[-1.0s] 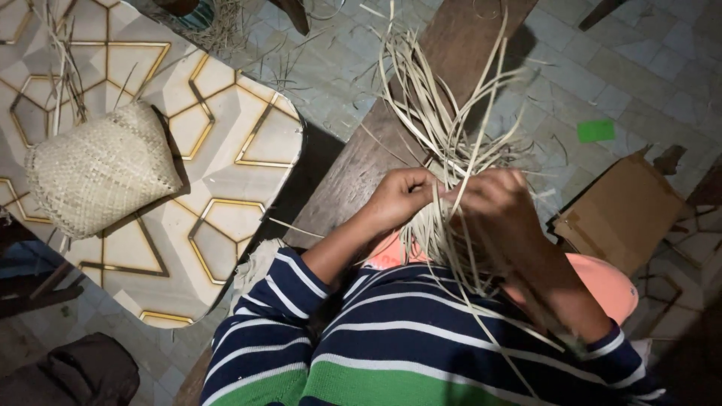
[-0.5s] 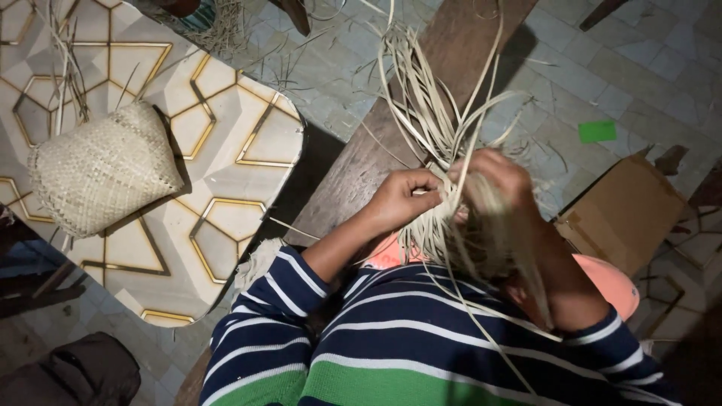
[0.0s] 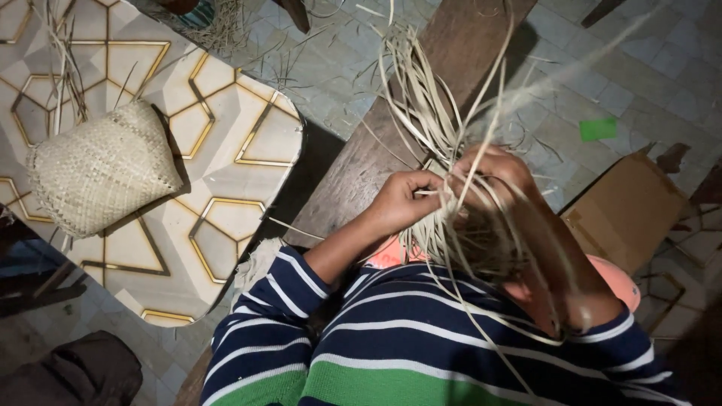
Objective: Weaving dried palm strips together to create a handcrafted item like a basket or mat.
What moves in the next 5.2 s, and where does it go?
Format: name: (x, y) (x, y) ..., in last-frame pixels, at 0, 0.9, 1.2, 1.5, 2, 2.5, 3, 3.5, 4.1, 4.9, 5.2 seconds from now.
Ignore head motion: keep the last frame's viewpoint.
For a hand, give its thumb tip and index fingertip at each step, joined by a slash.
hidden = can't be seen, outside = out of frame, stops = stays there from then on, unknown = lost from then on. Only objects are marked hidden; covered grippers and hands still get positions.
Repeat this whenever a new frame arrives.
right hand: (458, 189)/(455, 172) (451, 210)/(458, 189) (449, 204)/(449, 196) (451, 176)/(454, 169) (447, 181)/(451, 174) (447, 183)/(453, 179) (448, 207)/(453, 195) (452, 168)/(456, 166) (447, 177)/(452, 173) (466, 208)/(463, 198) (458, 192)/(468, 188)

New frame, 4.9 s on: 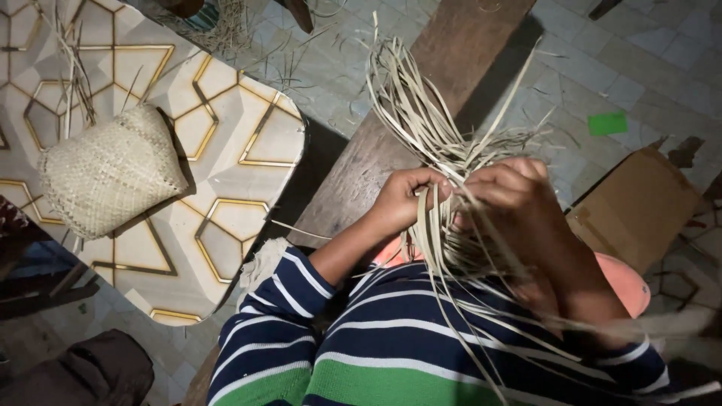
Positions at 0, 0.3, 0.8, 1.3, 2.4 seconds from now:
unfinished palm strip weaving: (452, 197) (455, 197) (451, 186) (452, 193) (439, 206)
left hand: (449, 192)/(448, 190) (445, 194)/(451, 189) (439, 181)/(445, 171) (432, 107)/(432, 109) (416, 203)/(423, 198)
right hand: (468, 209)/(466, 200) (460, 194)/(469, 190) (454, 210)/(452, 203) (458, 243)/(434, 247) (445, 192)/(433, 156)

